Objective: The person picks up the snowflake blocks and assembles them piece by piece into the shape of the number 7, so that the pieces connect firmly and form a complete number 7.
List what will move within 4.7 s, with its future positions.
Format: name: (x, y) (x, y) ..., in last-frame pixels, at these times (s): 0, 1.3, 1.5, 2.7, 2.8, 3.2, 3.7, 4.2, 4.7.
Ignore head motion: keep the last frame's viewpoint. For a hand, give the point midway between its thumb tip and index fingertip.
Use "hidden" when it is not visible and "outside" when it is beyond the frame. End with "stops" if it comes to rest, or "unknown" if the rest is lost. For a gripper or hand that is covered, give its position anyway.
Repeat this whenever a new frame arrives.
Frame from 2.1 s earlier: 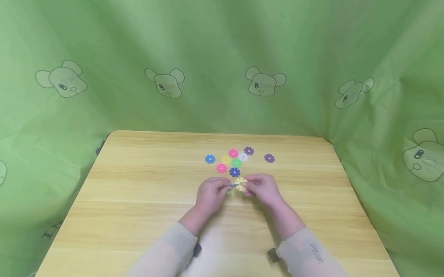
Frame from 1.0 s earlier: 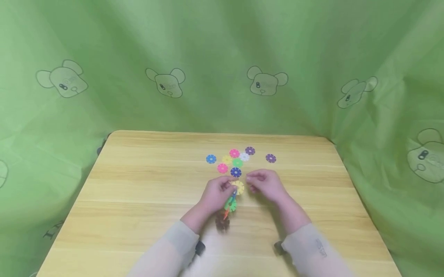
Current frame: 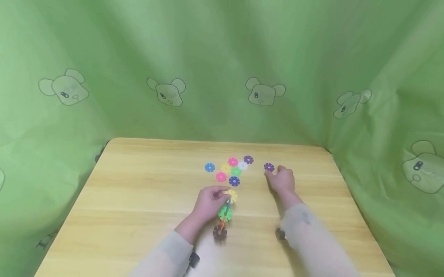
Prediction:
purple snowflake block: (268, 167) (271, 172) (271, 174) (252, 184) (250, 185) (244, 190) (241, 191) stops
right hand: (284, 168) (283, 169) (283, 171) (266, 183) (265, 184) (259, 189) (256, 190) stops

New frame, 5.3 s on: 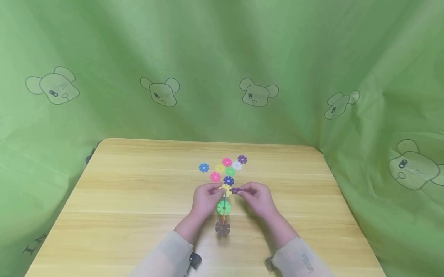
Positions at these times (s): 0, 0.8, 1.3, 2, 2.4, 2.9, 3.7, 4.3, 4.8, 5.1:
multicolored snowflake block chain: (224, 208) (222, 209) (223, 213) (218, 214) (218, 213) (218, 214) (217, 213) stops
purple snowflake block: (236, 190) (234, 192) (230, 192) (224, 194) stops
dark blue snowflake block: (229, 181) (229, 181) (229, 181) (229, 181) (229, 181) (230, 181) (235, 186) (235, 186) (234, 190) (234, 190)
right hand: (248, 190) (247, 192) (244, 192) (247, 179) (241, 180) (242, 180) (249, 182) (249, 183) (247, 186) (248, 187)

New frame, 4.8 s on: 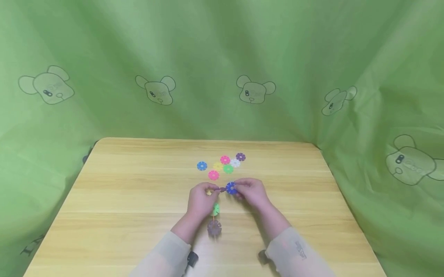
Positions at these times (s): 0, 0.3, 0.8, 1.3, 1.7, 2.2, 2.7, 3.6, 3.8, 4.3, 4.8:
right hand: (245, 184) (246, 184) (245, 185) (245, 185) (245, 186) (245, 187) (244, 189) (248, 180) (252, 173) (250, 168) (255, 158)

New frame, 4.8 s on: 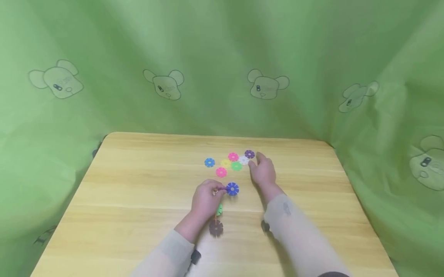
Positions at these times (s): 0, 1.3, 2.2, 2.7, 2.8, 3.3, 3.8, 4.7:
purple snowflake block: (250, 154) (255, 156) (257, 160) (251, 168) (250, 172) (244, 182) (242, 185) (242, 188)
right hand: (265, 156) (266, 154) (269, 157) (264, 165) (264, 168) (258, 180) (256, 184) (254, 188)

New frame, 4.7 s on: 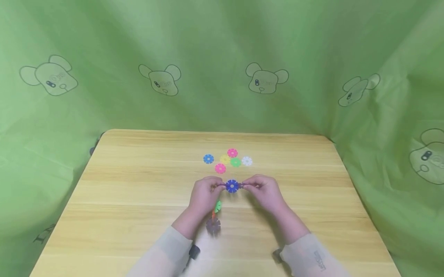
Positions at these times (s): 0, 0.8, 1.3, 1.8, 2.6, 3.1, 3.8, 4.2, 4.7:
multicolored snowflake block chain: (218, 207) (217, 209) (208, 224) (205, 226) (205, 227) (205, 227) (204, 226) (204, 224) (204, 223)
purple snowflake block: (241, 185) (242, 186) (234, 187) (233, 189) (233, 190) (232, 189) (232, 189) (231, 187) (230, 184)
white snowflake block: (247, 161) (247, 161) (247, 161) (247, 161) (247, 161) (249, 161) (250, 167) (250, 169) (247, 174)
left hand: (236, 185) (237, 185) (245, 187) (241, 188) (241, 189) (241, 189) (240, 188) (240, 186) (238, 183)
right hand: (254, 184) (253, 186) (248, 187) (266, 157) (260, 159) (259, 161) (263, 165) (263, 166) (261, 171)

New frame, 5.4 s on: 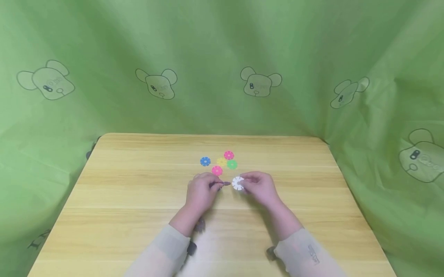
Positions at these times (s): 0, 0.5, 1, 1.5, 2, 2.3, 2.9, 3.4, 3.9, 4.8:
white snowflake block: (238, 183) (236, 185) (236, 185) (236, 187) (235, 188) (232, 188) (229, 188) stops
green snowflake block: (232, 165) (232, 165) (232, 165) (232, 165) (232, 165) (232, 165) (232, 165) (232, 165) (232, 164) (239, 171)
right hand: (251, 179) (249, 181) (249, 180) (249, 183) (248, 184) (250, 174) (250, 164) (246, 163) (243, 162) (253, 169)

